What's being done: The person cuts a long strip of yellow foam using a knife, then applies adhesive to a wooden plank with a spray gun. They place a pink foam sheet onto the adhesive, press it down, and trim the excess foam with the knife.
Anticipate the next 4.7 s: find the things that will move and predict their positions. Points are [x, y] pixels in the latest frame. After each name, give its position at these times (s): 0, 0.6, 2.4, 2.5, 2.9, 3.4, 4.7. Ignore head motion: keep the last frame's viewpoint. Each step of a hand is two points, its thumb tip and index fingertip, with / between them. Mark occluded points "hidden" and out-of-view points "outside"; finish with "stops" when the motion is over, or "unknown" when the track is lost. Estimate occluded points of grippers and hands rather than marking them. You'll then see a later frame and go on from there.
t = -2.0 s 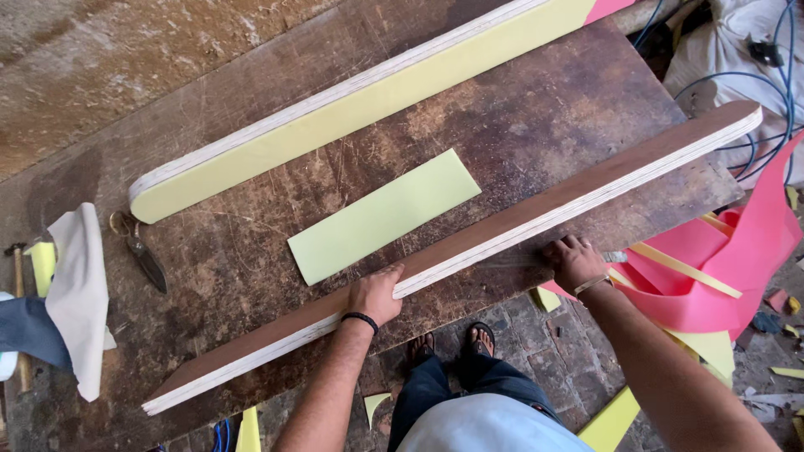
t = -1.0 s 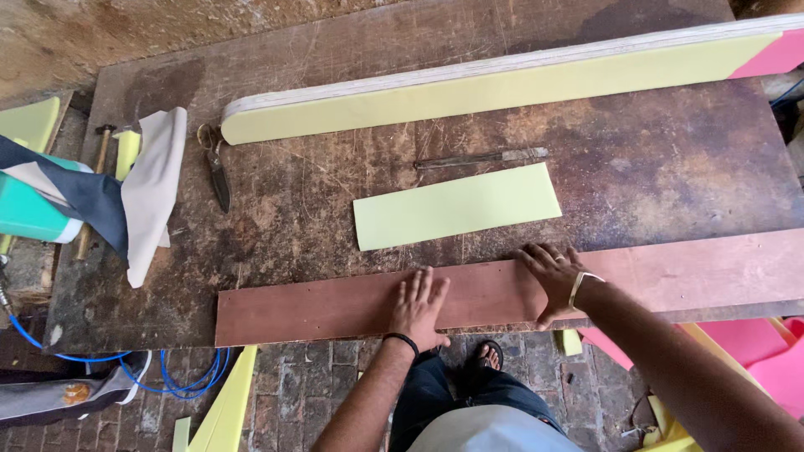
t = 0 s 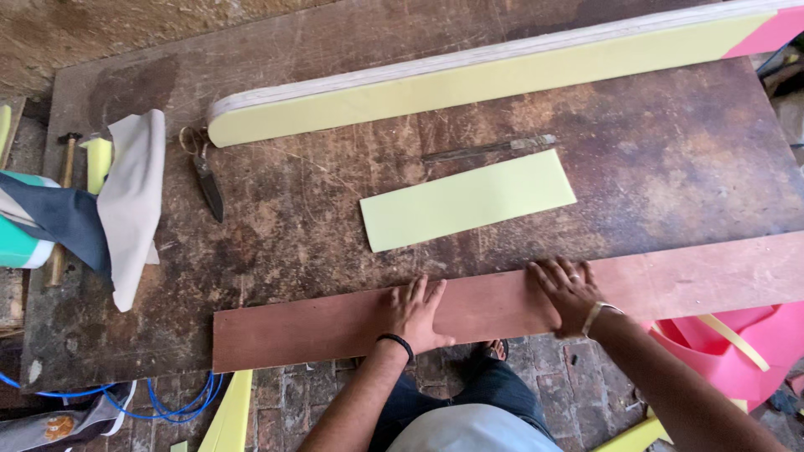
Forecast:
long reddish-brown wooden plank: [546, 296] [511, 259] stops
metal spray gun with blue hose: hidden outside hidden outside [28, 339] outside outside
left hand: [449, 341]/[439, 277] [106, 225]/[84, 214] unknown
right hand: [557, 338]/[536, 260] [295, 325]/[300, 287] [138, 340]/[155, 327] [108, 344]/[125, 326] [136, 361]/[205, 323] [365, 375]/[430, 363] outside

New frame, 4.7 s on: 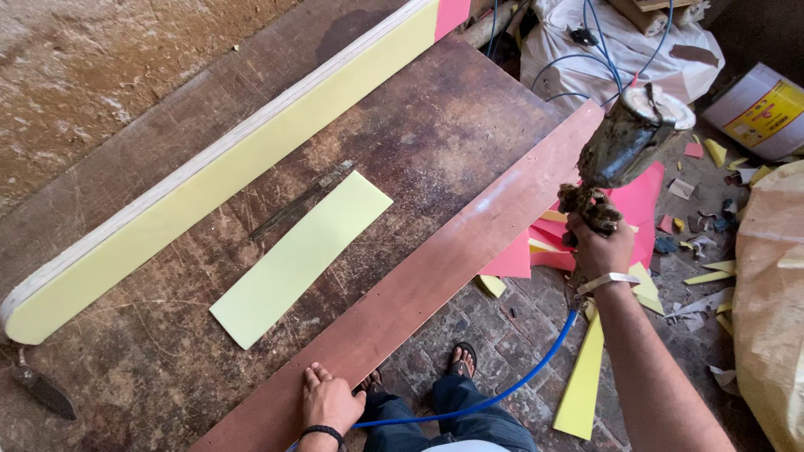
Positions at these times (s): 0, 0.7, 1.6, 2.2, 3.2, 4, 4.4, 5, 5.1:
metal spray gun with blue hose: [618, 161] [699, 89] [666, 145] [560, 228] [664, 166] [653, 189] [618, 219] [486, 257] [464, 266]
left hand: [363, 395]/[336, 384] [363, 386]/[330, 375] [362, 388]/[335, 377] [350, 400]/[326, 384] [337, 406]/[329, 371] [351, 407]/[328, 377] [346, 403]/[332, 370] [282, 397]/[271, 373] [276, 397]/[266, 375]
right hand: [575, 215]/[579, 205] [643, 137]/[653, 130] [619, 190]/[623, 186] [535, 282]/[536, 277] [602, 219]/[612, 203] [606, 242]/[610, 237] [568, 275]/[571, 267] [462, 321]/[466, 299] [442, 331]/[447, 313]

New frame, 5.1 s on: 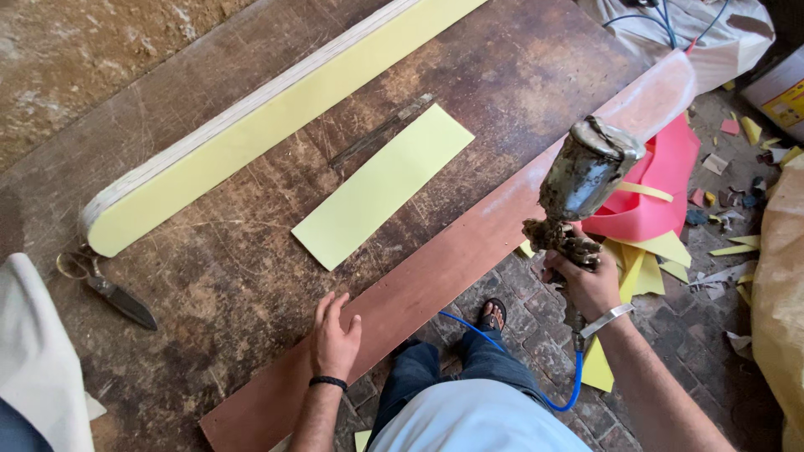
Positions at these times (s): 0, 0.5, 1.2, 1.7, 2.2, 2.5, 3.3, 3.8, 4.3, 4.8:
metal spray gun with blue hose: [580, 191] [616, 168] [599, 224] [673, 187] [643, 205] [654, 188] [520, 223] [552, 266] [529, 290] [474, 315]
left hand: [357, 316]/[346, 295] [344, 326]/[338, 307] [344, 320]/[340, 302] [347, 321]/[343, 303] [350, 320]/[346, 302] [350, 319]/[346, 302] [334, 331]/[328, 314] [317, 375]/[311, 357] outside/[286, 443] outside
right hand: [551, 252]/[552, 238] [572, 237]/[581, 209] [563, 287]/[567, 268] [613, 249]/[621, 227] [590, 263]/[598, 243] [590, 250]/[598, 234] [499, 287]/[509, 260] [525, 332]/[538, 302] [492, 362]/[497, 331] [441, 383]/[447, 357]

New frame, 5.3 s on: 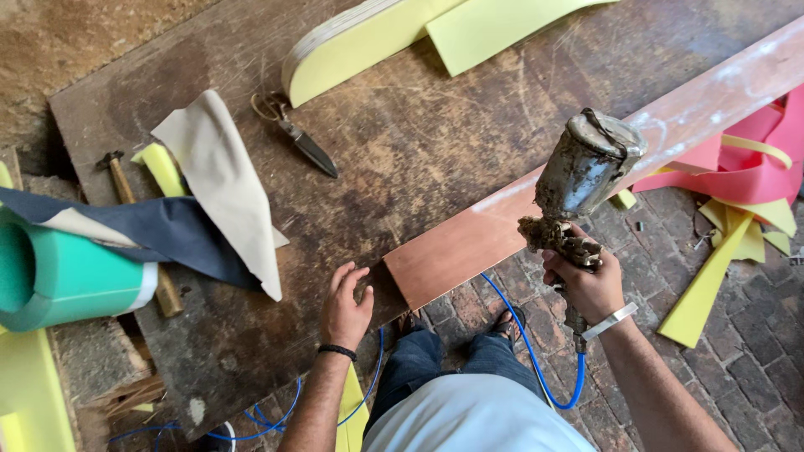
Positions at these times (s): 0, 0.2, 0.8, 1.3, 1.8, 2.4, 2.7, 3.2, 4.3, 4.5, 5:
long reddish-brown wooden plank: [641, 148] [641, 148] [641, 148] [641, 148] [641, 148] [641, 148] [641, 148] [641, 148] [614, 114] [608, 112] [616, 102]
metal spray gun with blue hose: [580, 186] [533, 199] [473, 232] [544, 218] [667, 163] [542, 204] [572, 178] [600, 174] outside outside outside
left hand: [369, 289]/[364, 271] [349, 295]/[344, 277] [332, 303]/[328, 287] [341, 299]/[339, 281] [346, 299]/[342, 281] [358, 282]/[351, 262] [364, 263]/[355, 239] [363, 260]/[351, 234] [393, 224]/[379, 201] [411, 217]/[397, 194] [428, 172]/[414, 154]
right hand: [548, 256]/[552, 230] [510, 270]/[514, 240] [465, 304]/[471, 270] [517, 291]/[532, 257] [614, 230]/[622, 208] [524, 274]/[528, 248] [532, 260]/[551, 225] [551, 257]/[572, 224] [763, 135]/[778, 123] [798, 122]/outside outside

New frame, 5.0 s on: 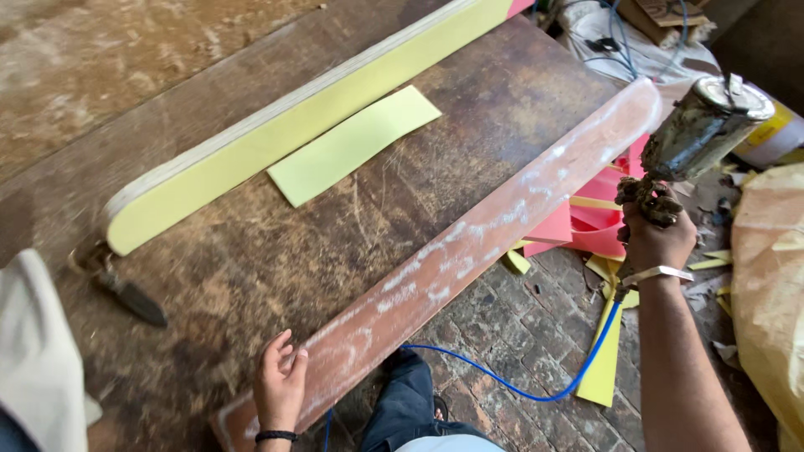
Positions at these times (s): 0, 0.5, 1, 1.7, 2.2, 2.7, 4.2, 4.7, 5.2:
metal spray gun with blue hose: [691, 144] [725, 93] [731, 60] [663, 78] [572, 146] [419, 246] outside outside outside
left hand: [301, 353]/[286, 335] [348, 286]/[335, 267] [406, 256]/[392, 242] [417, 271]/[399, 259] [371, 348]/[351, 336] outside/[257, 443] outside outside outside
right hand: [628, 206]/[639, 197] [666, 143]/[677, 139] [676, 109]/[685, 106] [640, 128]/[640, 121] [562, 201]/[559, 196] [435, 301]/[428, 276] outside outside outside

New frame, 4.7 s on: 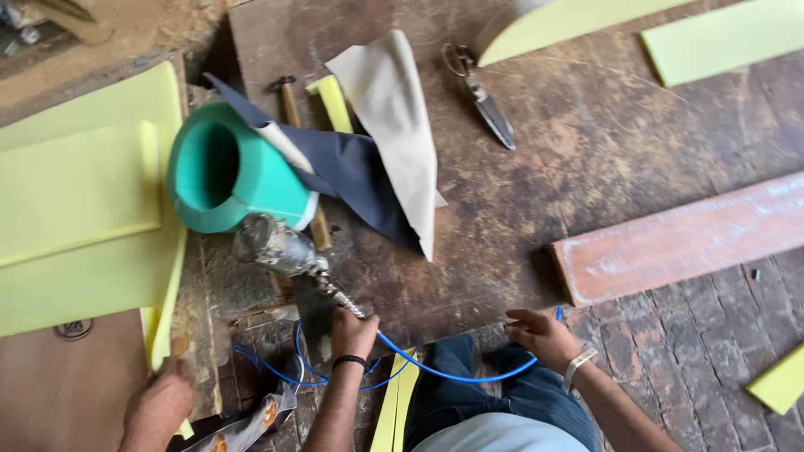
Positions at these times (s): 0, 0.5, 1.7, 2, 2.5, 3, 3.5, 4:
metal spray gun with blue hose: [291, 257] [291, 233] hidden hidden hidden hidden hidden hidden
left hand: [376, 313]/[352, 313] [370, 284]/[313, 292] outside outside outside outside outside outside
right hand: [513, 333]/[510, 316] [628, 374]/[620, 358] outside outside outside outside outside outside

